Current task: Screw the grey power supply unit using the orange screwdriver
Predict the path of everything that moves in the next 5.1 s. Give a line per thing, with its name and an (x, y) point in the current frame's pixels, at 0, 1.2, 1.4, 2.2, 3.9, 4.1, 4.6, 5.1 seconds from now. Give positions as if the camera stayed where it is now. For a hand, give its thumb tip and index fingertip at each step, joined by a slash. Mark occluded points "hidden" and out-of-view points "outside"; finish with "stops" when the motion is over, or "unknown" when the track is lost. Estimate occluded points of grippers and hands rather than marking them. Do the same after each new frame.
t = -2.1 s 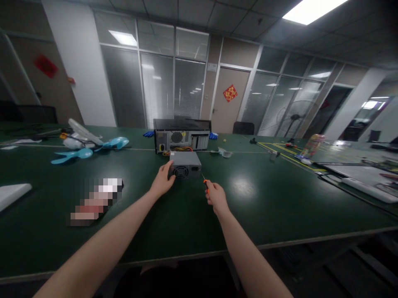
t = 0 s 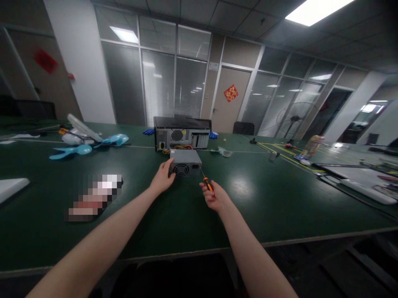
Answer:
right hand: (209, 182)/(203, 184) (210, 183)/(211, 180) (210, 182)/(212, 179) (211, 179)/(207, 185) unknown

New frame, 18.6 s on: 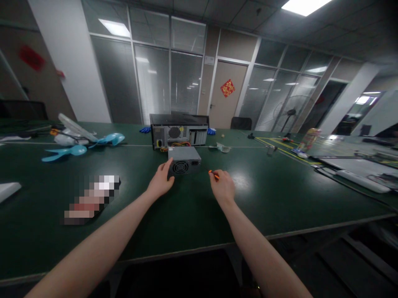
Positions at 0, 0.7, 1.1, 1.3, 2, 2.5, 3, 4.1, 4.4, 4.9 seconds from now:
right hand: (213, 173)/(214, 174) (212, 174)/(213, 179) (211, 176)/(213, 177) (213, 174)/(213, 181) (212, 174)/(210, 182) (211, 173)/(211, 181) (211, 174)/(211, 180) (211, 176)/(213, 177) (210, 175)/(212, 178) (213, 173)/(210, 182)

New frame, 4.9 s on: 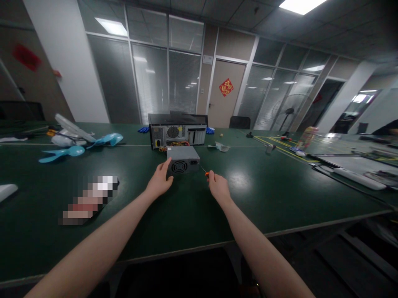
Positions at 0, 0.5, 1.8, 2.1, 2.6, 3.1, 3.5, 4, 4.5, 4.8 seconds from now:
right hand: (211, 173)/(208, 181) (209, 173)/(210, 179) (210, 175)/(214, 174) (213, 173)/(214, 178) (213, 173)/(213, 180) (211, 173)/(211, 180) (211, 173)/(211, 179) (210, 173)/(211, 181) (212, 173)/(211, 179) (212, 175)/(212, 173)

